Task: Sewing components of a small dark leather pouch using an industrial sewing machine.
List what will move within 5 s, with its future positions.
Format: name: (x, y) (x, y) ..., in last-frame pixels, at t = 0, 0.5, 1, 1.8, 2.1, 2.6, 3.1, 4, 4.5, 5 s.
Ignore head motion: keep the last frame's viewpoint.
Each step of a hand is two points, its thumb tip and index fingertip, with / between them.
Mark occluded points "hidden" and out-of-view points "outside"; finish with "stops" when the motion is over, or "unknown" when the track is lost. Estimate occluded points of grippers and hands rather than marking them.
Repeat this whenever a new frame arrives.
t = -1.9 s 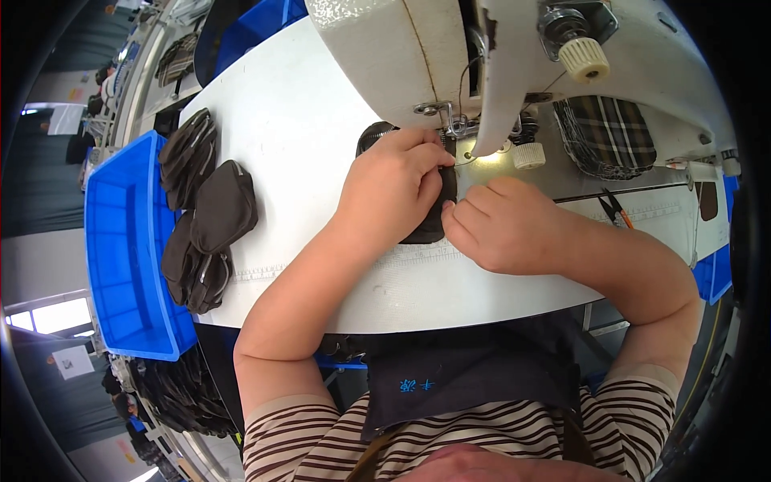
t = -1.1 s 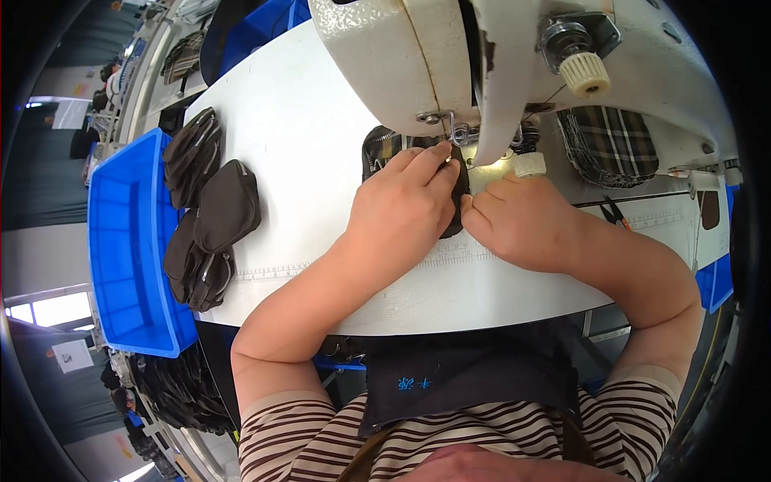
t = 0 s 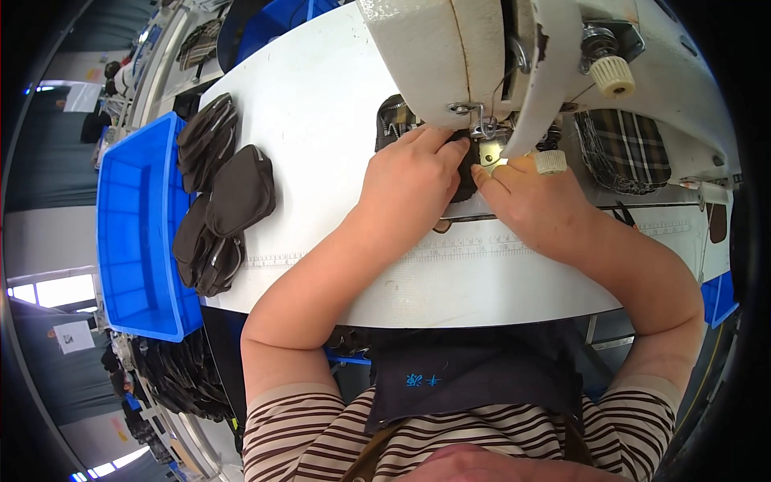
dark pouch with plaid panel: (426, 147) (426, 143) (372, 192) (102, 362) (145, 345) hidden hidden hidden hidden hidden
dark brown zippered pouch: (241, 190) (241, 190) (241, 190) (241, 190) (241, 190) (241, 190) (373, 206) (355, 301) (409, 343) (393, 351)
plaid fabric piece: (626, 149) (626, 149) (626, 149) (626, 149) (626, 149) (626, 149) (610, 120) (423, 217) (434, 224) (434, 224)
left hand: (444, 170)/(456, 144) (441, 166)/(454, 145) (392, 219)/(396, 194) (103, 370)/(92, 371) (155, 361)/(151, 373) (244, 223)/(234, 182) (398, 247)/(387, 212) (336, 295)/(299, 299) (404, 329)/(403, 331) (367, 340)/(373, 335)
right hand: (498, 196)/(479, 175) (494, 196)/(481, 176) (485, 191)/(469, 170) (499, 160)/(482, 147) (504, 169)/(490, 151) (616, 131)/(614, 109) (625, 122)/(622, 115) (385, 271)/(385, 222) (406, 351)/(421, 343) (426, 351)/(428, 347)

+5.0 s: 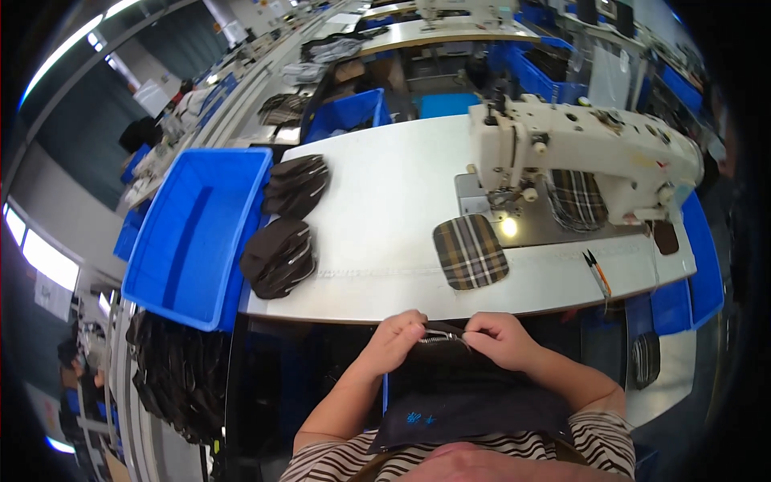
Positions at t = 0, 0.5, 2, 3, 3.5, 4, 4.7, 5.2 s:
dark brown zippered pouch: (438, 347) (437, 344) (456, 336) (453, 359) (449, 347) (450, 333) (460, 256) (464, 267)
left hand: (425, 328)/(422, 336) (430, 336)/(426, 340) (453, 326)/(455, 330) (446, 345)/(452, 347) (436, 331)/(446, 334) (419, 307)/(431, 318) (467, 214)/(469, 221) (478, 227)/(475, 227)
right hand: (463, 348)/(463, 348) (450, 348)/(453, 345) (497, 304)/(481, 312) (504, 344)/(494, 396) (518, 343)/(486, 406) (508, 276)/(502, 264) (491, 286)/(488, 263) (507, 284)/(502, 269)

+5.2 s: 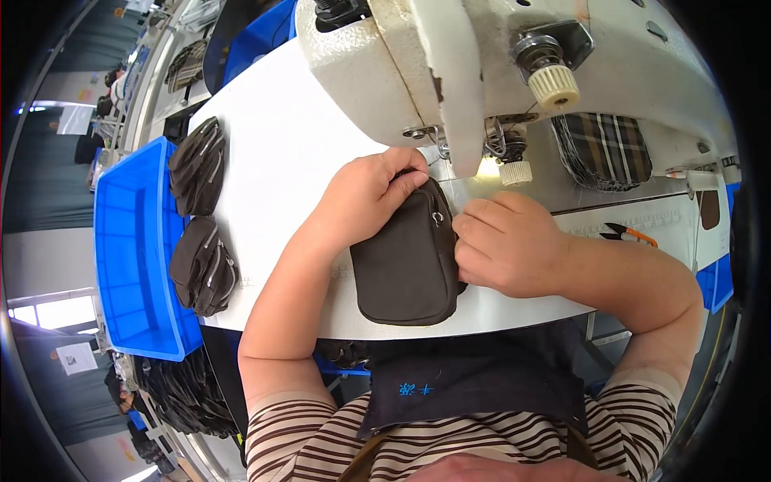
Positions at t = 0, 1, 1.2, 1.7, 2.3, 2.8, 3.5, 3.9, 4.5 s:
dark brown zippered pouch: (405, 251) (409, 254) (400, 247) (398, 246) (399, 245) (402, 243) (405, 244) (407, 244) (404, 220)
left hand: (422, 179)/(418, 175) (419, 181)/(415, 182) (413, 183)/(405, 179) (424, 194)/(418, 185) (422, 183)/(415, 171) (428, 179)/(423, 157) (432, 177)/(428, 154) (433, 177)/(430, 154) (418, 145)/(410, 128)
right hand: (477, 265)/(467, 247) (466, 263)/(455, 264) (470, 259)/(462, 253) (468, 263)/(455, 251) (470, 261)/(460, 248) (473, 261)/(464, 249) (476, 270)/(468, 251) (482, 267)/(474, 248) (473, 234)/(463, 217)

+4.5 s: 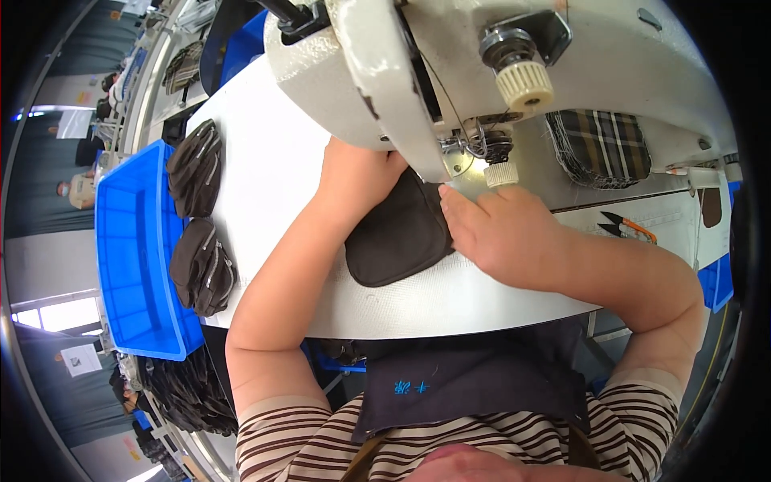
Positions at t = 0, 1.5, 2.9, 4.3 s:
dark brown zippered pouch: (398, 219) (393, 177) (386, 157) (388, 151)
left hand: (412, 143)/(404, 127) (425, 220)/(436, 179) (414, 203)/(432, 165) (423, 181)/(423, 168)
right hand: (468, 233)/(457, 216) (462, 227)/(472, 213) (463, 215)/(456, 188) (470, 218)/(450, 194)

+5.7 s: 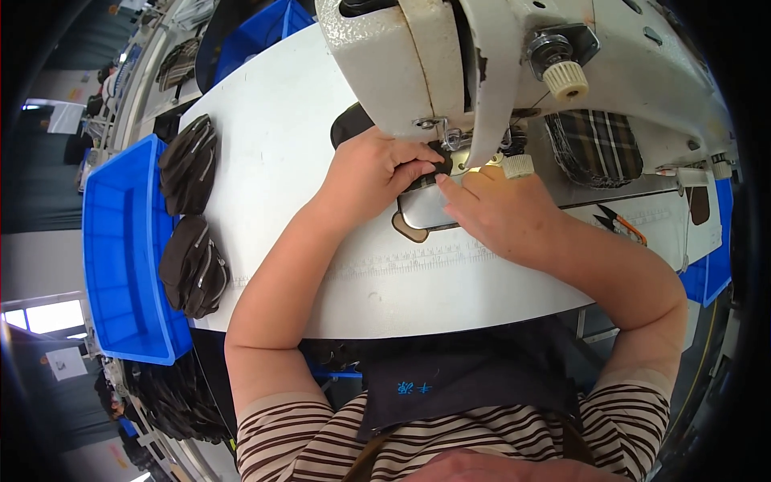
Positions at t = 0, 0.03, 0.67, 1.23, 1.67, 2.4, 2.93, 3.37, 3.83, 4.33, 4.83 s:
dark brown zippered pouch: (388, 147) (388, 148) (377, 156) (382, 177) (381, 170) (381, 172) (376, 174) (382, 167) (379, 166) (384, 172) (386, 172)
left hand: (428, 170)/(432, 160) (428, 168)/(432, 159) (428, 161)/(426, 151) (410, 182)/(414, 157) (412, 221)/(430, 167) (409, 175)/(425, 157) (418, 194)/(431, 177) (420, 182)/(426, 163) (428, 186)/(438, 159) (444, 194)/(441, 160) (425, 207)/(438, 169)
right hand: (455, 212)/(447, 185) (454, 211)/(447, 183) (451, 203)/(451, 170) (456, 202)/(450, 173) (452, 204)/(451, 169) (443, 210)/(455, 188) (452, 217)/(458, 203) (459, 216)/(453, 200) (455, 216)/(457, 199) (463, 216)/(461, 200) (465, 212)/(469, 198)

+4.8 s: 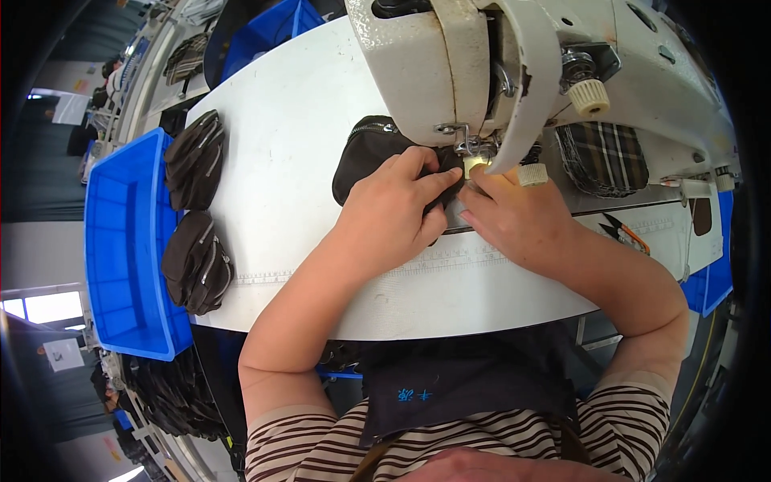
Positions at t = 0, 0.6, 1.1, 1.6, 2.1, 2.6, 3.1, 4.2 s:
left hand: (434, 210)/(448, 172) (432, 198)/(448, 171) (423, 199)/(445, 174) (426, 216)/(454, 180) (436, 211)/(450, 168) (432, 202)/(442, 173) (452, 190)/(446, 159) (449, 188)/(451, 167)
right hand: (473, 216)/(477, 202) (453, 262)/(439, 223) (449, 269)/(438, 222) (458, 263)/(462, 232) (466, 249)/(468, 221) (465, 241)/(467, 217) (467, 185)/(470, 175) (466, 181)/(470, 178)

